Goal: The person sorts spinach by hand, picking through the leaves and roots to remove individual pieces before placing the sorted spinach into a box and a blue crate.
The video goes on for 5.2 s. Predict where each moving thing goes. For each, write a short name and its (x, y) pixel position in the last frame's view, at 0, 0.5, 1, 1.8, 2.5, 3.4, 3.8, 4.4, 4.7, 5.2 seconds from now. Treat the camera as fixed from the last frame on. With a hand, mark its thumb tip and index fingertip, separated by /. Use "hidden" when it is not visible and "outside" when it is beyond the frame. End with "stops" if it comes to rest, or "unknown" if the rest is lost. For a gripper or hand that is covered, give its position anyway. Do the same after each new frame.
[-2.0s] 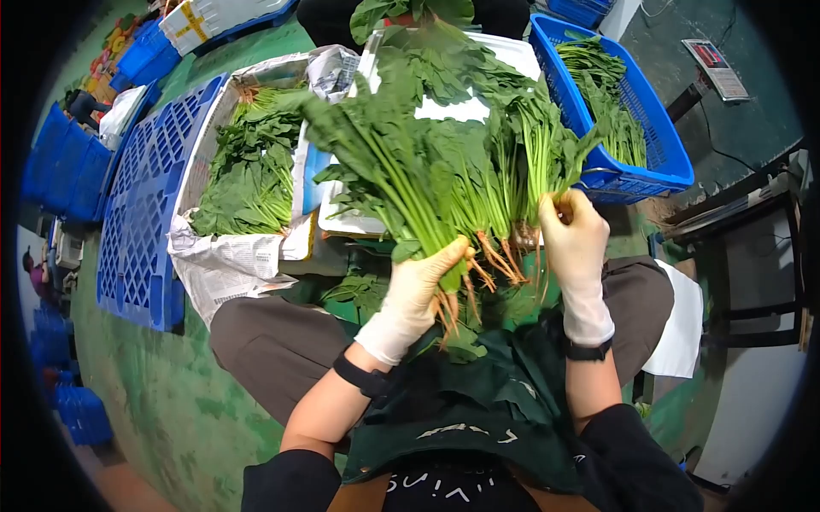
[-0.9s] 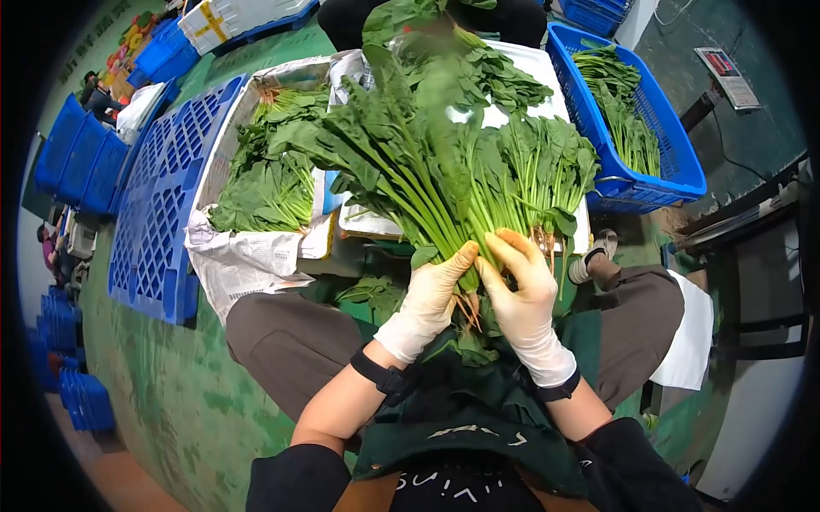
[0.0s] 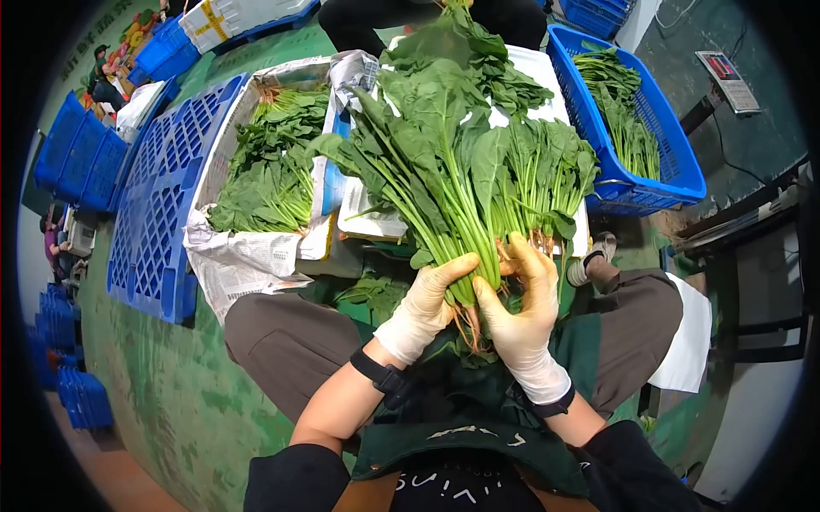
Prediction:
bunch of spinach: (436, 186) (434, 180) (434, 178) (527, 191) (501, 197) (477, 196) (476, 199) (440, 208) (435, 204) (475, 177)
left hand: (472, 256)/(487, 243) (479, 265)/(486, 245) (475, 279)/(488, 258) (558, 310)/(563, 304) (528, 304)/(535, 286) (515, 283)/(522, 266) (518, 288)/(525, 269) (495, 259)/(510, 246) (479, 246)/(501, 237) (527, 300)/(525, 264)
right hand: (486, 278)/(513, 244) (494, 278)/(503, 261) (513, 351)/(520, 334) (602, 257)/(633, 215) (572, 220)/(577, 211) (524, 247)/(526, 221) (535, 229)/(550, 220) (564, 268)/(558, 257) (626, 346)/(614, 321) (531, 268)/(518, 237)

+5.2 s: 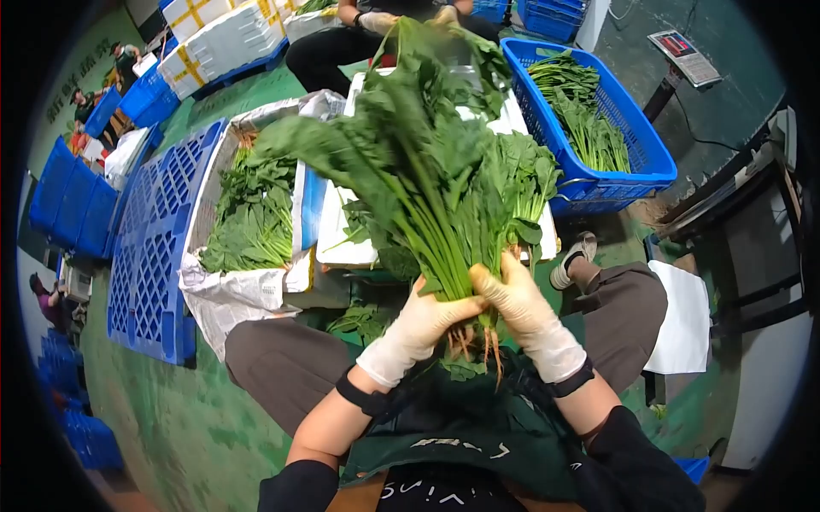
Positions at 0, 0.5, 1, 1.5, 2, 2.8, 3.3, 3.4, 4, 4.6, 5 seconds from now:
bunch of spinach: (423, 198) (496, 198) (677, 70) (605, 141) stops
bunch of spinach: hidden hidden hidden hidden (401, 226) (401, 226) (403, 225) (405, 223) (396, 206) (363, 199) (395, 172)
left hand: (484, 303)/(480, 271) (543, 306)/(519, 268) (465, 256)/(465, 258) (443, 246)/(442, 251) (391, 264)/(391, 255) (405, 290)/(396, 282) (398, 294)/(387, 298) (399, 275)/(391, 267) (400, 238)/(414, 238) (376, 239)/(377, 226) (411, 263)/(382, 219)
right hand: (474, 272)/(470, 247) (533, 290)/(509, 263) (669, 98)/(672, 89) (632, 155)/(637, 150) (633, 256)/(615, 229) (456, 233)/(471, 224) (433, 258)/(437, 240) (434, 249)/(441, 226) (429, 259)/(440, 224) (452, 255)/(446, 254) (396, 259)/(411, 236)

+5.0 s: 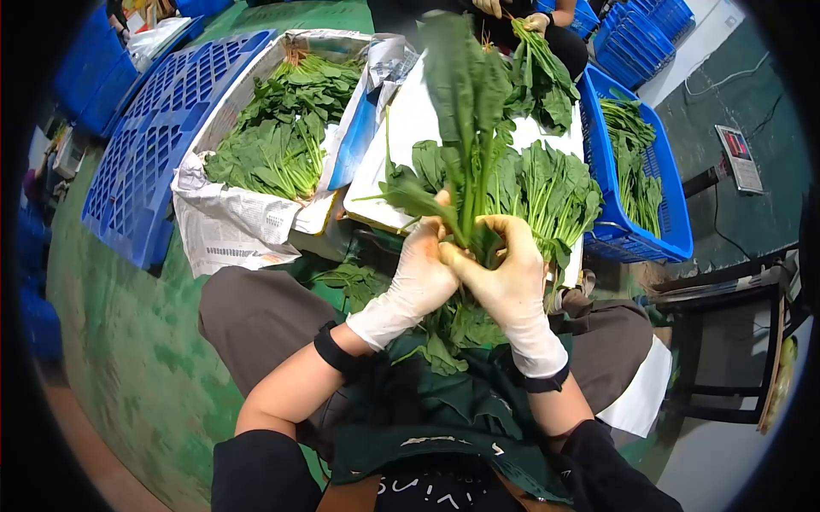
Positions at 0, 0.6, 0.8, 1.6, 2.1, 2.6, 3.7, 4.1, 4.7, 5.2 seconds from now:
bunch of spinach: (468, 147) (443, 182) (416, 157) (433, 167) (437, 165) (463, 171) (417, 200) (381, 191) (423, 195) (451, 161)
loose spinach leaf: (413, 201) (547, 302) (506, 276) hidden hidden hidden hidden hidden hidden hidden
left hand: (472, 250)/(452, 192) (446, 216)/(446, 209) (456, 219)/(446, 202) (455, 231)/(447, 204) (461, 238)/(450, 214) (469, 253)/(454, 222) (446, 232)/(453, 233) (423, 226)/(426, 230) (452, 230)/(459, 232) (478, 244)/(479, 226)
right hand: (464, 243)/(488, 224) (473, 286)/(475, 272) (471, 313)/(480, 283) (466, 240)/(468, 237) (472, 272)/(482, 271) (497, 244)/(495, 245) (476, 241)/(489, 225) (472, 249)/(490, 243) (460, 268)/(473, 266) (490, 248)/(493, 244)

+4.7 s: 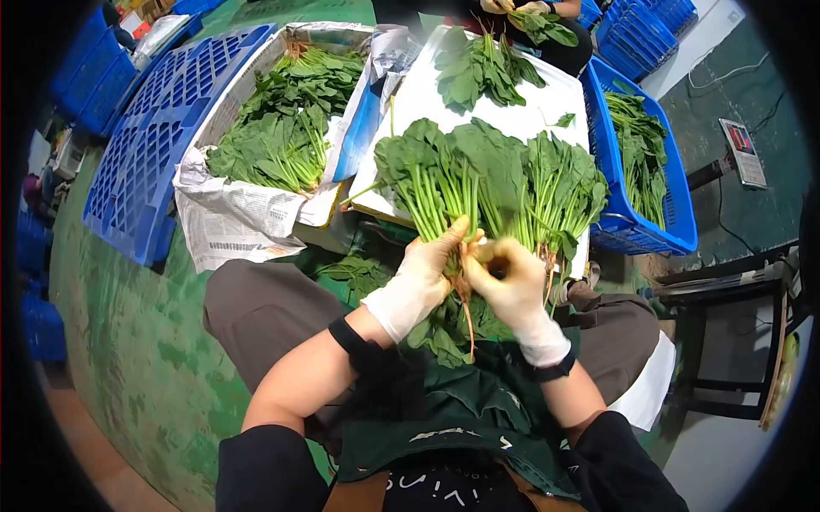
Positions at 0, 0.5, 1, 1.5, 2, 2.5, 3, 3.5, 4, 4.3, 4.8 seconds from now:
bunch of spinach: (429, 186) (464, 150) (448, 159) (433, 160) (434, 177) (397, 147) (375, 142) (381, 149) (420, 179) (435, 157) (437, 162)
left hand: (460, 221)/(466, 223) (487, 234)/(488, 216) (447, 217)/(484, 216) (464, 217)/(469, 215) (470, 226)/(473, 218) (427, 180)/(453, 168) (407, 172)/(427, 166) (429, 182)/(432, 176) (471, 225)/(467, 221) (472, 222)/(465, 213) (470, 230)/(465, 213)
right hand: (469, 259)/(482, 256) (500, 238)/(502, 235) (533, 243)/(498, 244) (480, 230)/(498, 206) (478, 255)/(482, 249) (535, 259)/(520, 250) (504, 248)/(520, 223) (647, 193)/(628, 191) (510, 252)/(496, 251) (506, 247)/(499, 234) (490, 257)/(486, 248)

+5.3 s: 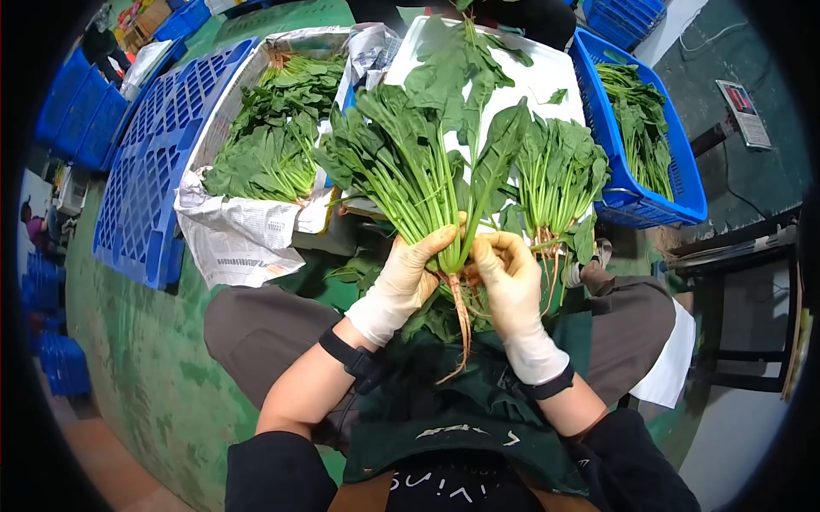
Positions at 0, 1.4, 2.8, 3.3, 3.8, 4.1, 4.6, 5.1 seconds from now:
bunch of spinach: (410, 179) (276, 195) (369, 180) (359, 178) (357, 155) (340, 171) (431, 156) (454, 163)
left hand: (447, 230)/(451, 210) (275, 215)/(302, 181) (415, 252)/(436, 215) (411, 244)/(430, 207) (426, 247)/(425, 205) (409, 236)/(419, 202) (479, 262)/(461, 217) (495, 276)/(471, 224)
right hand: (473, 246)/(478, 240) (468, 259)/(470, 255) (455, 274)/(461, 273) (469, 278)/(472, 268) (427, 275)/(448, 256) (445, 267)/(442, 267) (464, 275)/(504, 207) (538, 252)/(545, 245)

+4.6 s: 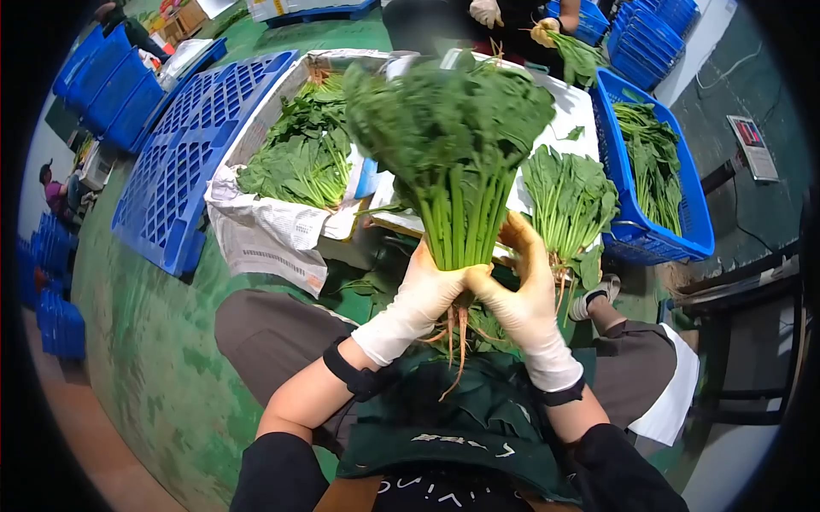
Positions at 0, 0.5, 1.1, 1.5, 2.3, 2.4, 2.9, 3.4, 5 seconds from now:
bunch of spinach: (451, 173) (474, 181) (549, 186) (731, 178) (670, 178) (664, 178) (654, 165) (651, 173) (639, 182)
large spinach plant: (437, 311) (437, 311) (437, 311) (437, 311) (437, 311) (437, 311) (437, 311) (437, 311) (446, 217)
left hand: (485, 268)/(472, 229) (499, 283)/(481, 237) (534, 295)/(516, 246) (542, 275)/(534, 228) (414, 209)/(417, 198) (395, 206)/(399, 197) (381, 203)/(385, 202) (370, 197)/(375, 198) (356, 254)/(367, 260)
right hand: (470, 275)/(510, 222) (537, 260)/(543, 254) (505, 295)/(532, 244) (698, 198)/(685, 196) (676, 167)/(676, 161) (667, 187)/(677, 185) (642, 193)/(654, 206) (635, 214)/(639, 221) (510, 315)/(486, 317)

